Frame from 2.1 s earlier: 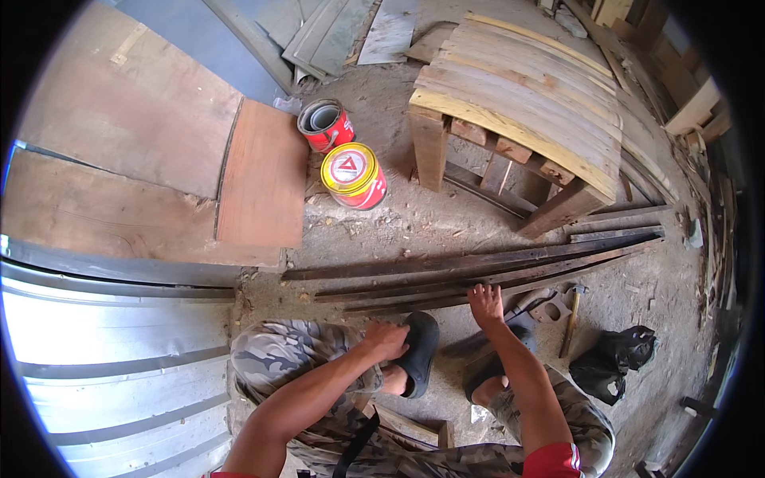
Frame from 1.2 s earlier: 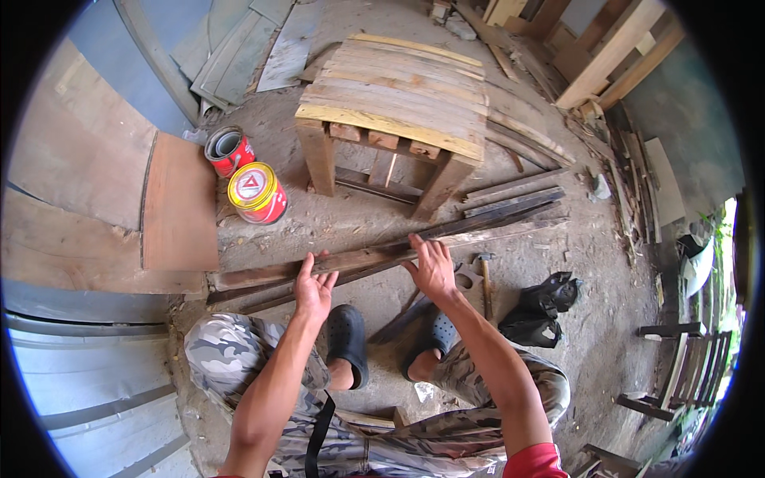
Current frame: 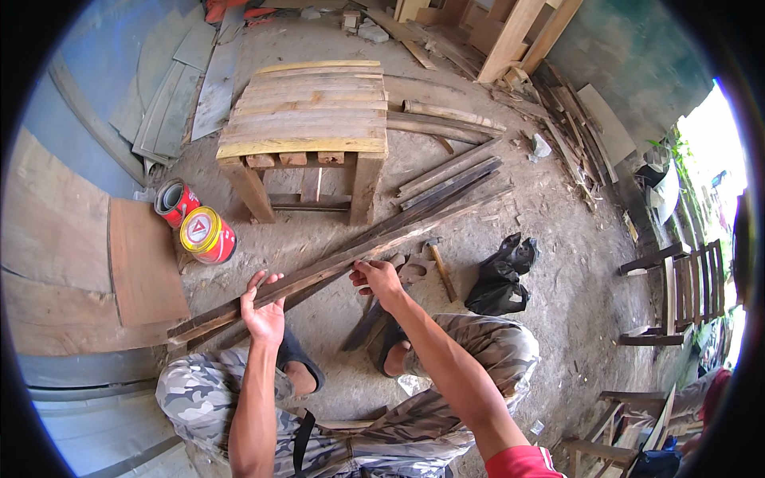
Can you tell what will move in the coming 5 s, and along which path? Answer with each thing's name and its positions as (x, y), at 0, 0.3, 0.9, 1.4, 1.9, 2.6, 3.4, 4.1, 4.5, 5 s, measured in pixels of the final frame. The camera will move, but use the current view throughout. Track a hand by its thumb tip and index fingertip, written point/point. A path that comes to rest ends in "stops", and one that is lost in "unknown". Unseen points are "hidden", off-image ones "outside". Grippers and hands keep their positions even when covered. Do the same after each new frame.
light brown weathered wooden strip: (353, 256) (329, 258) (347, 250) (393, 251) (399, 251) (398, 243) (407, 262) (440, 223) (553, 222) (553, 222)
long dark wooden strip with holes: (323, 282) (323, 282) (323, 282) (323, 282) (323, 282) (323, 282) (327, 237) (409, 218) (501, 251) (553, 259)
left hand: (249, 288)/(260, 271) (253, 289)/(263, 272) (255, 293)/(264, 273) (302, 286)/(324, 288) (358, 328)/(359, 342) (317, 325)/(309, 308) (296, 316)/(293, 310) (288, 290)/(278, 277) (337, 283)/(329, 267) (360, 271)/(356, 249)
right hand: (356, 259)/(353, 270) (358, 262)/(355, 271) (382, 244)/(381, 253) (360, 272)/(358, 283) (377, 291)/(384, 288) (375, 277)/(387, 292) (396, 292)/(404, 304) (400, 257)/(421, 253) (449, 257)/(475, 229) (460, 275)/(474, 237)

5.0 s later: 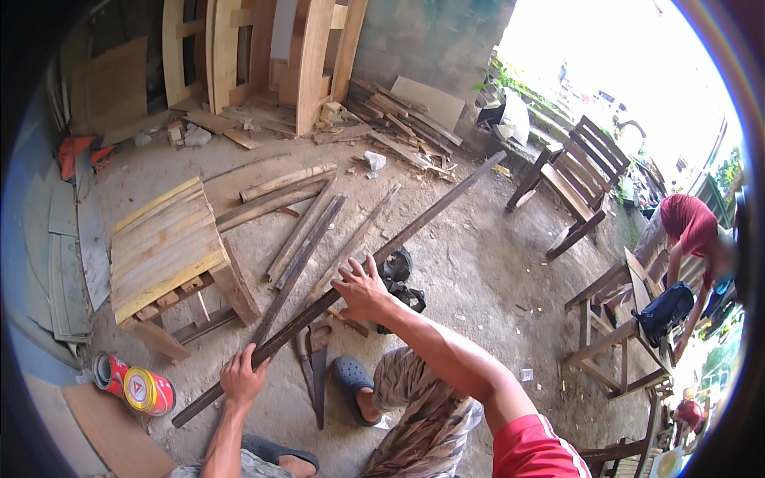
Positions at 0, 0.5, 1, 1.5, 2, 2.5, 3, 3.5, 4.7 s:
long dark wooden strip with holes: (353, 278) (333, 295) (336, 296) (343, 307) (355, 297) (311, 276) (270, 329) (261, 339) (287, 259)
left hand: (266, 360)/(252, 346) (248, 366)/(231, 349) (255, 356)/(236, 361) (280, 346)/(256, 354) (278, 333)/(269, 321) (128, 319)/(122, 309) (219, 319)/(231, 320) (224, 319)/(238, 330) (142, 295)/(169, 316)
right hand: (343, 318)/(335, 282) (326, 314)/(328, 291) (332, 313)/(331, 293) (334, 335)/(328, 303) (343, 315)/(347, 296) (358, 288)/(363, 272) (320, 335)/(316, 315) (323, 339)/(319, 325) (336, 280)/(338, 262)

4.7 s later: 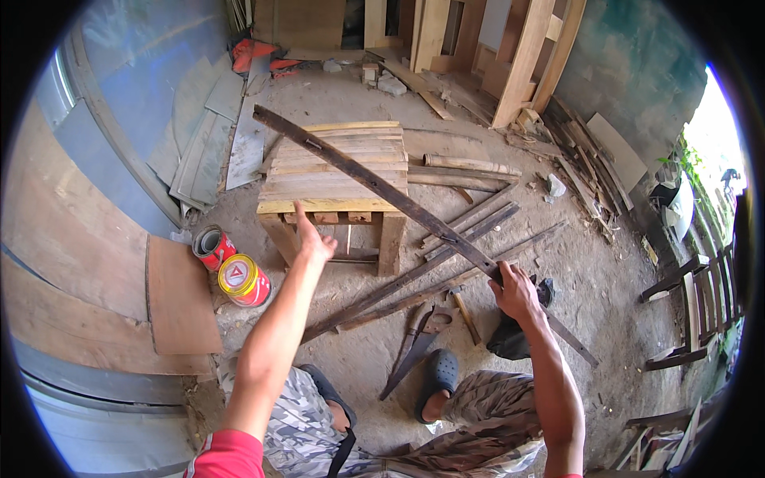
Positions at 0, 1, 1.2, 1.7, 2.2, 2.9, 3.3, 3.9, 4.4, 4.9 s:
long dark wooden strip with holes: (454, 239) (415, 284) (394, 323) (423, 378) (424, 454) (432, 397) (430, 388) (453, 392) (410, 379) (420, 323)
small low wooden stool: hidden (369, 458) (369, 458) (369, 458) outside (345, 427) (348, 433) (345, 435) (352, 426) (358, 396)
left hand: (296, 200)/(308, 231) (348, 297)/(352, 309) (352, 334)/(350, 342) (370, 411)/(361, 413) outside/(371, 467) (349, 431)/(341, 410) (353, 432)/(350, 410) (347, 433)/(341, 415) (359, 422)/(347, 408) (349, 319)/(344, 308)
right hand: (492, 283)/(501, 267) (403, 296)/(420, 281) (375, 332)/(390, 316) (394, 384)/(401, 370) (400, 460)/(408, 446) (418, 404)/(427, 392) (419, 398)/(433, 387) (437, 401)/(448, 388) (414, 390)/(422, 373) (385, 335)/(394, 324)

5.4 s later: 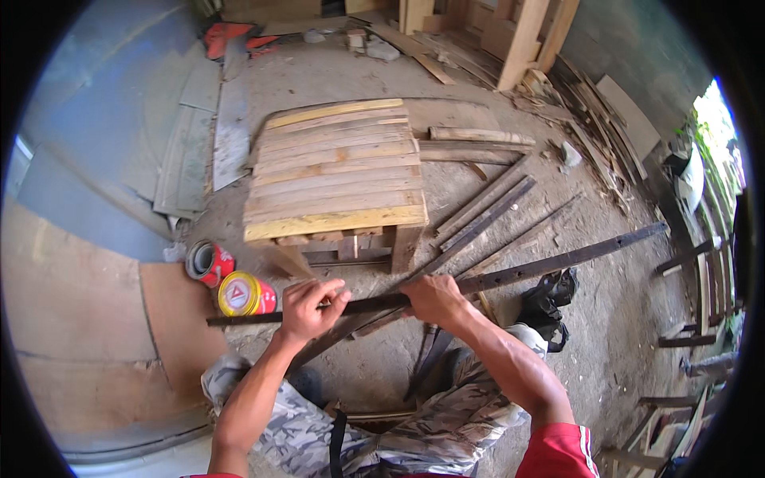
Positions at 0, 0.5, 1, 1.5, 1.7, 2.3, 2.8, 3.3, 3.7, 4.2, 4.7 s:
long dark wooden strip with holes: (430, 293) (401, 249) (374, 222) (412, 231) (418, 246) (369, 189) (297, 146) (302, 95) (366, 174) (340, 205) (338, 188)
left hand: (345, 291)/(339, 284) (305, 269)/(314, 291) (345, 217)/(357, 219) (259, 209)/(276, 211) (250, 212)/(268, 214) (304, 171)/(303, 173) (344, 158)/(325, 170) (319, 129)/(294, 143) (289, 222)/(264, 210) (248, 238)/(234, 218) (228, 215)/(223, 197)
right hand: (404, 315)/(411, 295) (374, 252)/(361, 229) (392, 233)/(384, 195) (551, 275)/(587, 251) (534, 283)/(566, 245) (455, 258)/(482, 250) (375, 268)/(404, 266) (411, 266)/(430, 214) (538, 186)/(528, 186) (530, 191)/(520, 199) (503, 178)/(492, 186)

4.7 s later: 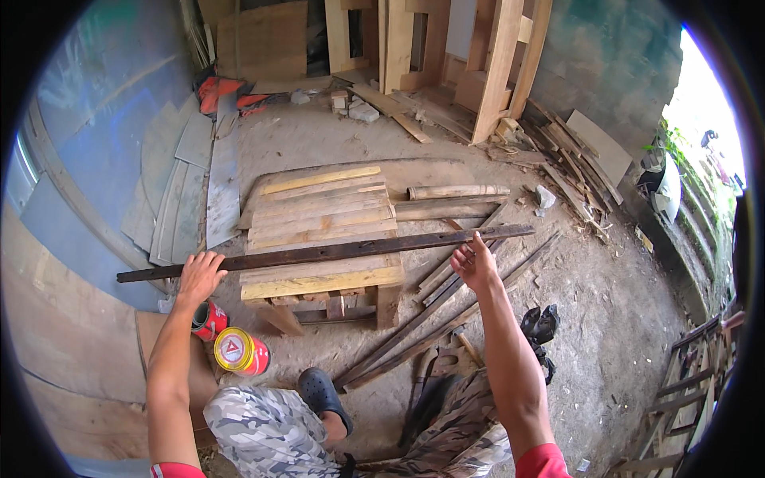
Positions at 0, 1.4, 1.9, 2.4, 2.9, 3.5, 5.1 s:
long dark wooden strip with holes: (325, 252) (338, 261) (345, 260) (320, 256) (317, 258) (297, 260) (325, 251)
left hand: (225, 274)/(220, 257) (388, 269)/(380, 250) (375, 268)/(384, 250) (379, 272)/(377, 253) (241, 247)/(203, 263) (248, 253)/(249, 266) (269, 248)/(278, 253)
right hand: (475, 233)/(466, 241) (472, 240)/(453, 257) (506, 246)/(498, 248) (494, 258)/(489, 254) (502, 257)/(497, 255) (506, 251)/(496, 253) (447, 251)/(429, 248)

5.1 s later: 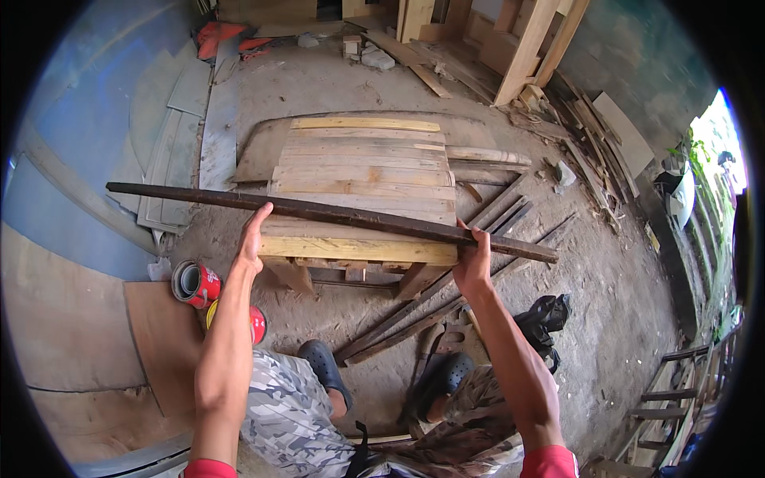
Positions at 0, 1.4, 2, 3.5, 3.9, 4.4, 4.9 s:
long dark wooden strip with holes: (335, 214) (330, 205) (345, 210) (376, 212) (388, 214) (383, 210) (349, 206)
hand saw with wooden handle: (436, 368) (436, 368) (436, 368) (436, 368) (436, 361) (441, 371) (531, 329)
left hand: (268, 208)/(279, 211) (241, 188)/(247, 193) (244, 187)/(243, 194) (465, 248)/(467, 212) (463, 249)/(460, 214) (465, 247)/(463, 214) (462, 250)/(458, 209)
right hand: (475, 227)/(453, 219) (511, 217)/(502, 220) (518, 225)/(512, 231) (479, 287)/(482, 283) (440, 337)/(446, 325) (452, 344)/(455, 335) (532, 322)/(532, 324)

